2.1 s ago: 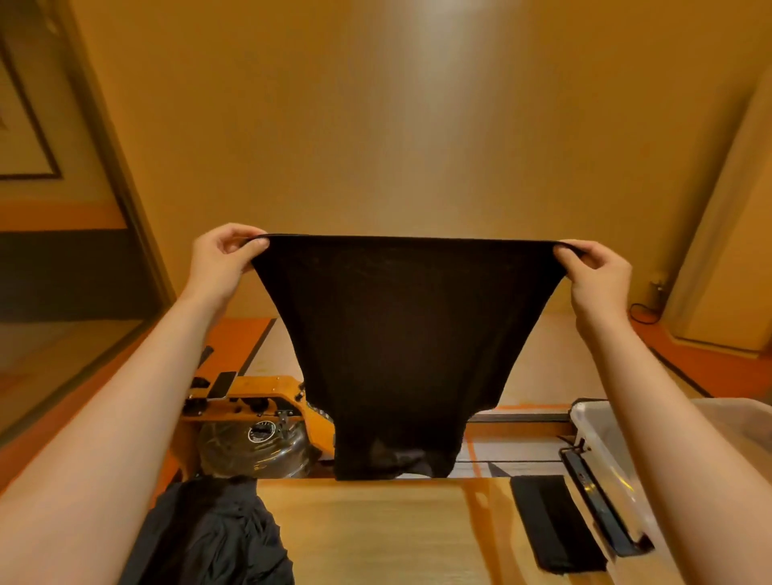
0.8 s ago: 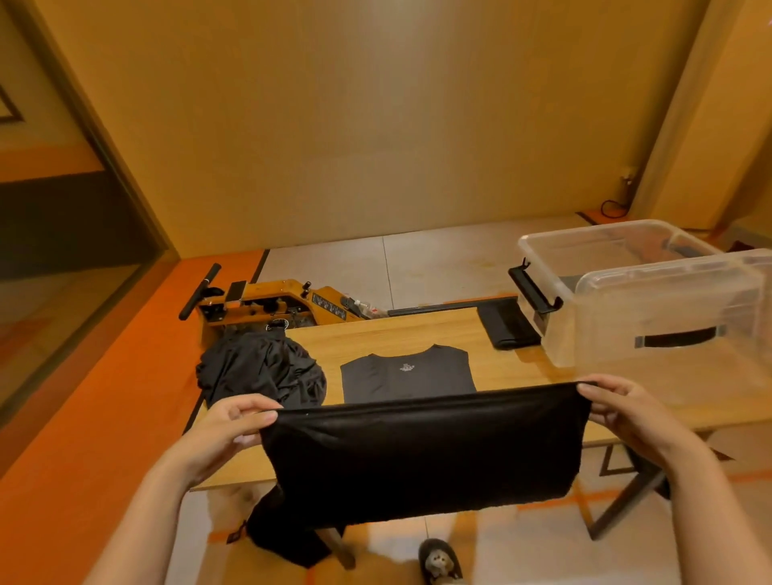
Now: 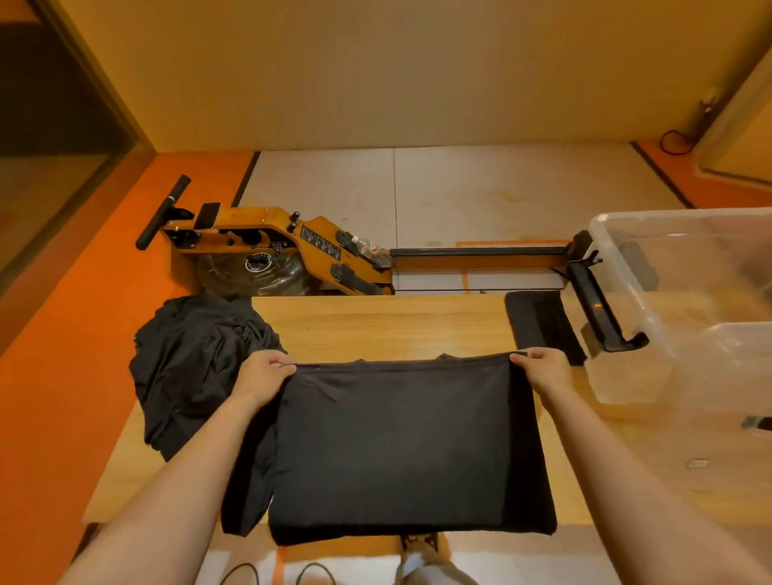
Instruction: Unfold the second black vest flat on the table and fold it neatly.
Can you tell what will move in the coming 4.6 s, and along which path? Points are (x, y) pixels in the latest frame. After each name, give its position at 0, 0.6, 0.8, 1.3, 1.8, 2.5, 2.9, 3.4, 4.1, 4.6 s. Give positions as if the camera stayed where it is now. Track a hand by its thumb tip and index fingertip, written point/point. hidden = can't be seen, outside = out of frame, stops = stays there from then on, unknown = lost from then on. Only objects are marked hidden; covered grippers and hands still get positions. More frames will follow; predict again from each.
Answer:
black vest: (408, 446) (406, 440) (406, 442) (407, 443) (404, 432) (397, 240) (404, 343) (405, 343) (403, 342) (408, 381)
left hand: (292, 368)/(297, 368) (291, 359)/(292, 361) (297, 360)/(297, 356) (350, 370)/(347, 360) (332, 357)/(324, 356) (313, 267)/(318, 256) (318, 410)/(329, 404) (325, 414)/(339, 394) (329, 405)/(333, 402) (329, 469)/(333, 459)
right hand: (511, 354)/(515, 368) (502, 337)/(502, 342) (489, 341)/(493, 336) (443, 357)/(439, 350) (452, 342)/(455, 344) (479, 254)/(470, 244) (480, 430)/(470, 413) (438, 390)/(439, 357) (463, 378)/(454, 370) (479, 471)/(465, 442)

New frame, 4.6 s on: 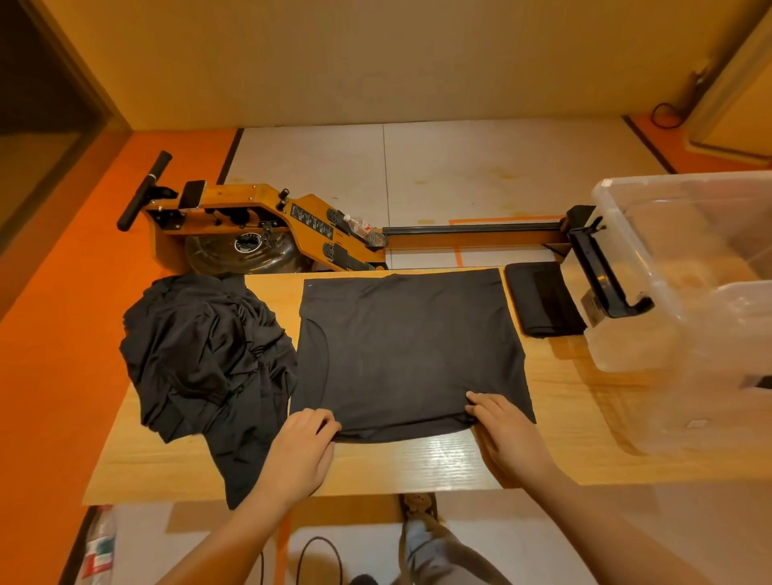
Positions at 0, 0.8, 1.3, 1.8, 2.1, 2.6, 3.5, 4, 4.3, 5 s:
black vest: (410, 355) (413, 370) (412, 369) (411, 374) (410, 373) (413, 374) (412, 375) (411, 375) (414, 375) (408, 371)
left hand: (333, 444)/(337, 434) (322, 466)/(322, 437) (299, 435)/(300, 444) (339, 435)/(343, 410) (333, 433)/(338, 431) (335, 453)/(337, 430) (326, 434)/(323, 417) (346, 442)/(344, 406) (361, 386)/(354, 354) (351, 316)/(332, 290)
right hand: (483, 441)/(468, 413) (525, 488)/(519, 455) (526, 442)/(521, 442) (501, 443)/(495, 420) (505, 434)/(502, 423) (508, 445)/(514, 420) (531, 439)/(527, 428) (509, 434)/(513, 412) (480, 392)/(481, 372) (451, 311)/(458, 287)

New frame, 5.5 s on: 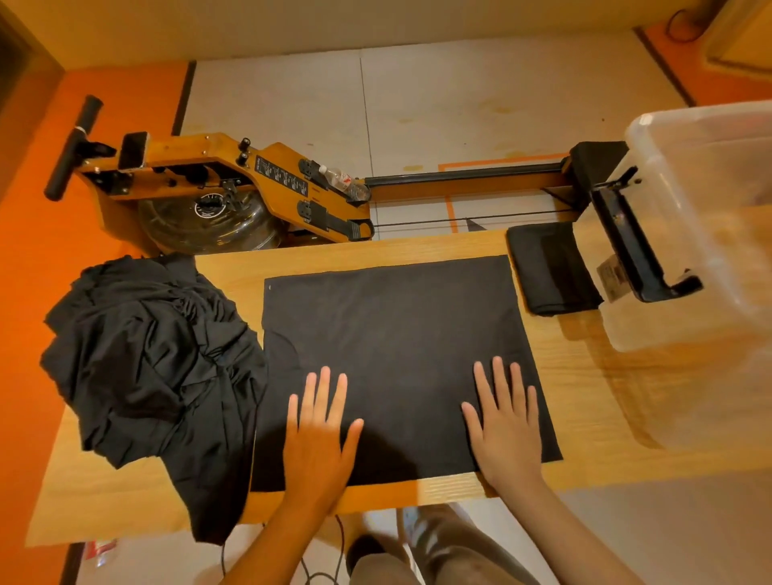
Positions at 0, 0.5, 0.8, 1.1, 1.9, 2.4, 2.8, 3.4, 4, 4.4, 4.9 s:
black vest: (398, 369) (395, 385) (394, 391) (397, 382) (399, 361) (397, 371) stops
left hand: (358, 415)/(339, 379) (341, 439)/(317, 398) (350, 413)/(313, 379) (346, 410)/(304, 390) (342, 335)/(323, 308) (352, 344)/(329, 311) (351, 352)/(331, 326) (345, 315)/(318, 283) (357, 295)/(326, 264) (366, 320)/(342, 285) (358, 378)/(336, 347)
right hand: (470, 396)/(483, 368) (498, 438)/(511, 394) (481, 402)/(489, 351) (430, 332)/(431, 293) (445, 333)/(453, 304) (426, 353)/(429, 318) (430, 359)/(437, 330) (450, 298)/(460, 267) (444, 272)/(453, 242) (437, 303)/(441, 270) (434, 368)/(441, 333)

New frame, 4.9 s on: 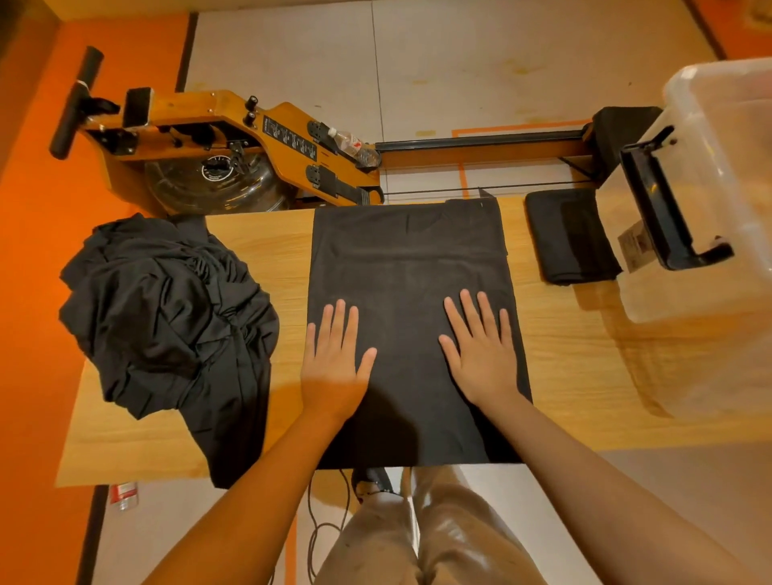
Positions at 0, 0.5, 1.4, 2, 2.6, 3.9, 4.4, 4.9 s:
black vest: (413, 332) (414, 325) (407, 344) (393, 363) (397, 396) (393, 327) (384, 327) (395, 325)
left hand: (370, 341)/(347, 311) (369, 419)/(356, 369) (302, 487)/(331, 422) (292, 456)/(319, 440) (294, 433)/(312, 441) (291, 280)/(285, 300) (306, 314)/(290, 296) (342, 363)/(312, 330)
right hand: (446, 333)/(454, 299) (447, 420)/(450, 372) (511, 477)/(487, 423) (519, 438)/(495, 421) (513, 428)/(519, 445) (474, 259)/(471, 268) (457, 277)/(470, 247) (432, 326)/(434, 297)

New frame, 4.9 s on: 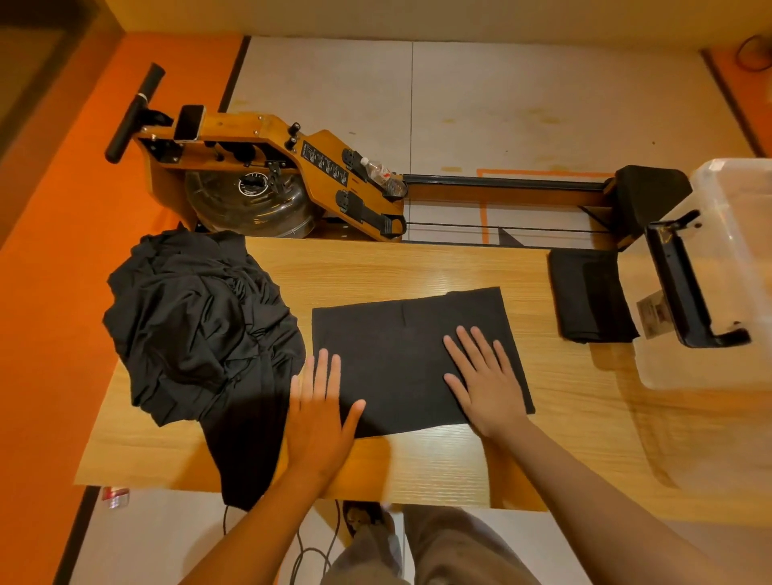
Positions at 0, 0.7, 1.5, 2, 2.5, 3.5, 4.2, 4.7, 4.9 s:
black vest: (414, 362) (426, 357) (430, 373) (429, 382) (425, 419) (439, 386) (441, 381) stops
left hand: (361, 394)/(334, 358) (376, 380)/(352, 345) (381, 428)/(355, 386) (373, 501)/(351, 413) (306, 516)/(348, 483) (393, 329)/(394, 335) (392, 321)/(377, 342) (404, 341)/(418, 322) (394, 335)/(408, 324)
right hand: (450, 368)/(453, 339) (463, 385)/(463, 361) (436, 457)/(428, 415) (418, 516)/(419, 442) (467, 535)/(438, 489) (506, 358)/(493, 369) (505, 351)/(509, 375) (434, 394)/(444, 358) (449, 384)/(450, 352)

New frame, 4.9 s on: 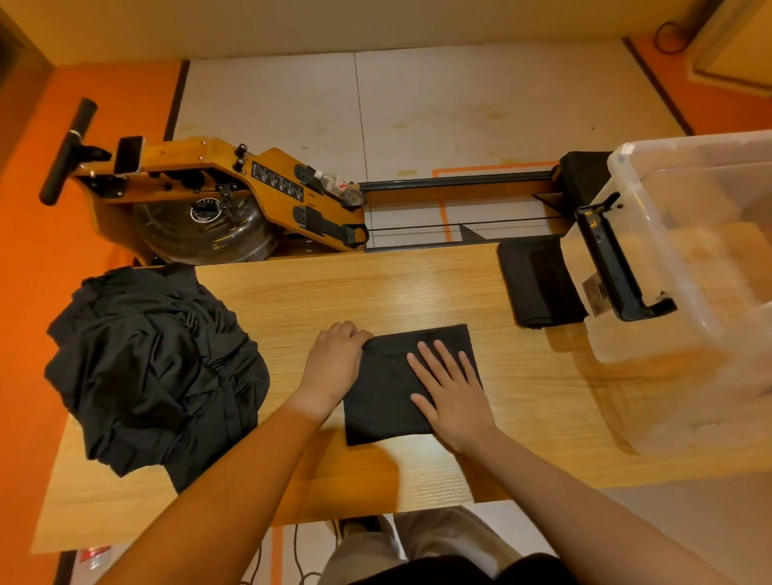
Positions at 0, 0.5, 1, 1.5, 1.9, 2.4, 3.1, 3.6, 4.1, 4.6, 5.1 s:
black vest: (410, 384) (421, 389) (424, 390) (413, 420) (420, 436) (423, 433) (425, 404) (426, 403) (426, 401) (428, 396) (429, 394)
left hand: (357, 346)/(370, 333) (383, 379)/(377, 342) (389, 415)/(405, 370) (384, 471)/(389, 422) (380, 526)/(395, 473) (387, 482)/(400, 454) (390, 382)/(395, 393) (390, 450)/(404, 365) (391, 408)/(377, 378) (400, 360)/(395, 346) (405, 345)/(395, 349)
right hand: (415, 388)/(415, 356) (428, 403)/(419, 366) (435, 446)/(431, 397) (446, 511)/(432, 445) (465, 525)/(439, 474) (471, 461)/(454, 454) (466, 380)/(464, 400) (467, 380)/(472, 402) (472, 384)/(468, 399) (480, 376)/(476, 391) (484, 378)/(493, 386)

